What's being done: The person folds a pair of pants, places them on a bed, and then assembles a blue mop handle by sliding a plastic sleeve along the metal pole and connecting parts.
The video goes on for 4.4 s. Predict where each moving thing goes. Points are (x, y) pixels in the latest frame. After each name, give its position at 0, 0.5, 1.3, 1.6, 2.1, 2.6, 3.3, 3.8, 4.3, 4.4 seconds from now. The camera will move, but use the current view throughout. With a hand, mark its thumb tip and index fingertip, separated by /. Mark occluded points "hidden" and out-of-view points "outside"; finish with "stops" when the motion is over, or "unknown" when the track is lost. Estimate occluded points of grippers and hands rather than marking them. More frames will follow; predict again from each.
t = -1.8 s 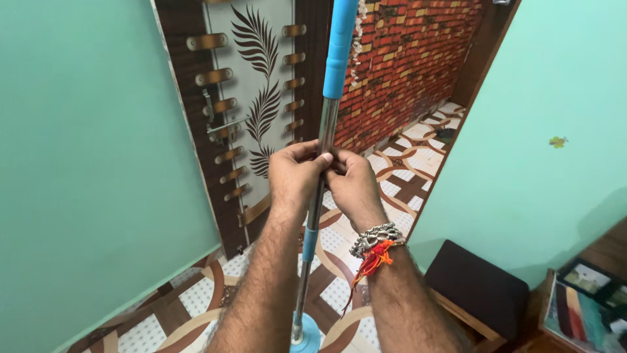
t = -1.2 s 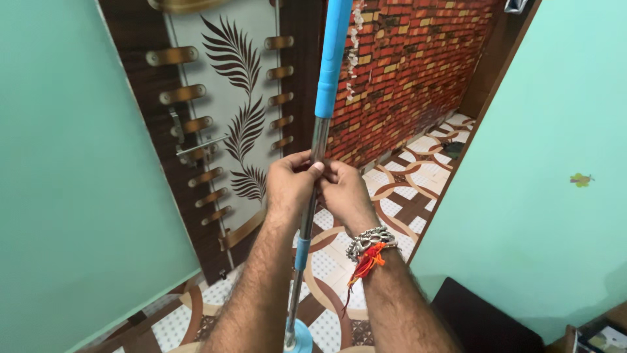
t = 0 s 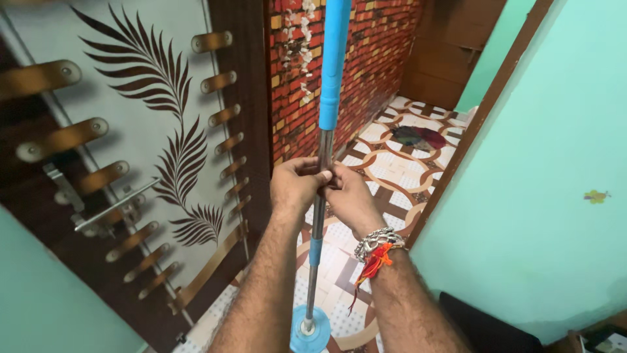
blue and steel spin mop: (315, 250) (303, 213) (342, 166) (347, 156) (343, 130) (338, 115) (368, 99) (380, 93) (378, 79) (377, 76)
left hand: (328, 174)/(321, 162) (322, 147)/(321, 138) (353, 113)/(351, 107) (359, 108)/(357, 105) (358, 86)/(359, 83) (357, 77)/(359, 74) (381, 62)/(385, 62) (392, 60)/(394, 56) (394, 51)/(394, 49) (393, 49)/(394, 46)
right hand: (321, 183)/(315, 170) (321, 153)/(315, 151) (349, 117)/(344, 117) (355, 113)/(350, 111) (356, 94)/(350, 90) (354, 86)/(351, 79) (381, 66)/(379, 67) (392, 63)/(389, 62) (391, 50)/(387, 50) (390, 48)/(386, 48)

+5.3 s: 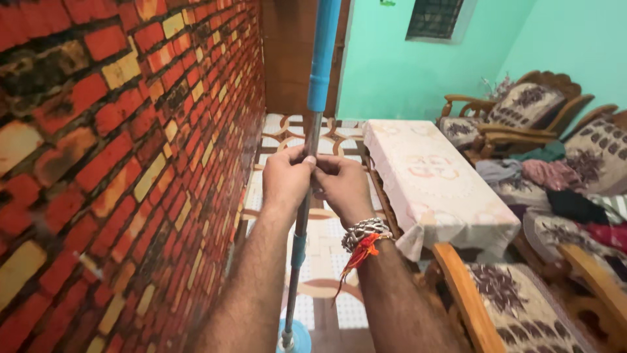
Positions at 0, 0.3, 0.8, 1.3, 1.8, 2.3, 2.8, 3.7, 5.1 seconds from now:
blue and steel spin mop: (299, 248) (321, 210) (325, 179) (303, 149) (289, 126) (303, 109) (315, 95) (299, 73) (315, 58)
left hand: (312, 156)/(317, 148) (329, 135)/(328, 129) (331, 120)/(327, 111) (312, 95)/(312, 88) (301, 78)/(301, 71) (310, 61)/(310, 58) (318, 55)/(318, 52) (306, 37)/(306, 33) (319, 33)/(316, 30)
right hand: (310, 166)/(307, 163) (328, 142)/(324, 141) (331, 123)/(328, 121) (310, 96)/(308, 95) (299, 81)/(296, 79) (310, 67)/(309, 68) (322, 60)/(319, 59) (310, 42)/(306, 42) (321, 34)/(319, 35)

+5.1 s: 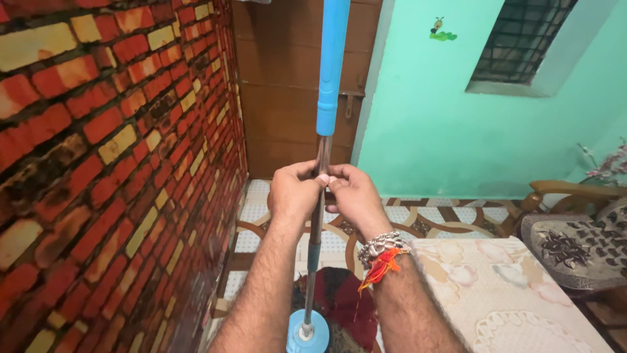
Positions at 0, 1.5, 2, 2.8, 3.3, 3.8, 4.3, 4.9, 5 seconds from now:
blue and steel spin mop: (313, 256) (304, 179) (348, 166) (370, 154) (370, 151) (377, 157) (374, 174) (375, 157) (373, 156)
left hand: (325, 177)/(318, 163) (319, 105)/(316, 98) (358, 89)/(357, 81) (385, 84)/(382, 81) (391, 89)/(388, 88) (386, 101)/(387, 99) (384, 109)/(384, 105) (390, 100)/(385, 94) (392, 98)/(385, 94)
right hand: (330, 177)/(324, 172) (318, 82)/(320, 80) (360, 87)/(361, 84) (390, 82)/(389, 78) (393, 76)/(398, 73) (395, 98)/(397, 95) (388, 122)/(388, 121) (392, 107)/(396, 108) (392, 107)/(396, 107)

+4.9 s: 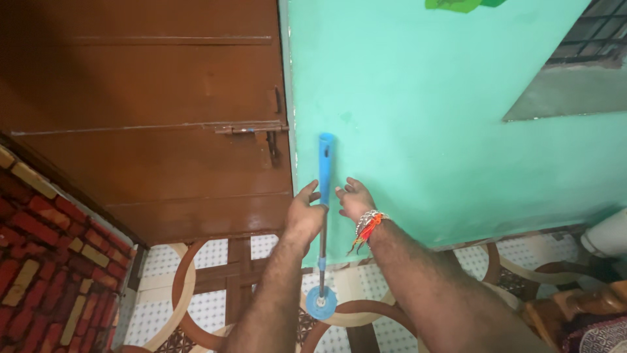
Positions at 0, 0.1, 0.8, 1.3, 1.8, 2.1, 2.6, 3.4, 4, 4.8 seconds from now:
blue and steel spin mop: (322, 250) (318, 249) (225, 283) (225, 283) (225, 283) (225, 283) (225, 283) (244, 289) (252, 259) (226, 227)
left hand: (323, 208)/(313, 181) (326, 203)/(314, 180) (303, 165)/(303, 145) (285, 168)/(286, 149) (254, 190)/(256, 176) (248, 217)/(248, 207) (264, 250)/(262, 242) (267, 283)/(264, 277) (250, 244)/(246, 242) (271, 233)/(268, 220)
right hand: (338, 188)/(349, 179) (337, 190)/(349, 179) (327, 162)/(328, 149) (307, 164)/(308, 150) (284, 183)/(287, 171) (280, 220)/(283, 209) (286, 263)/(288, 253) (298, 299)/(298, 295) (296, 285)/(302, 283) (224, 163)/(241, 128)

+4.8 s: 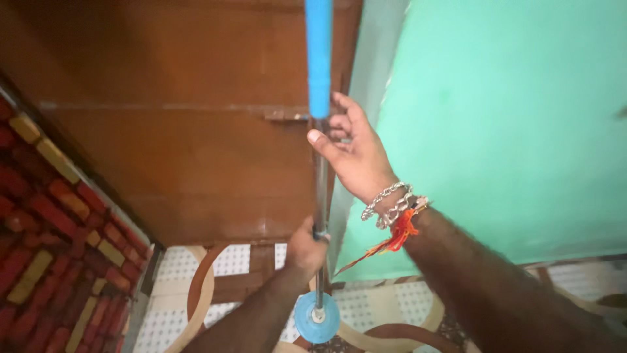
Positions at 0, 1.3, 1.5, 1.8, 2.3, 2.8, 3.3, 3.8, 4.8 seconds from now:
blue and steel spin mop: (321, 211) outside outside outside outside outside outside outside (613, 225)
left hand: (328, 236)/(323, 220) (564, 212)/(547, 206) (589, 162)/(583, 134) outside outside outside outside/(622, 107) outside/(618, 105) outside
right hand: (311, 134)/(329, 94) outside outside outside outside (625, 160)/(622, 153) (605, 149)/(609, 140) (606, 139)/(615, 130) outside

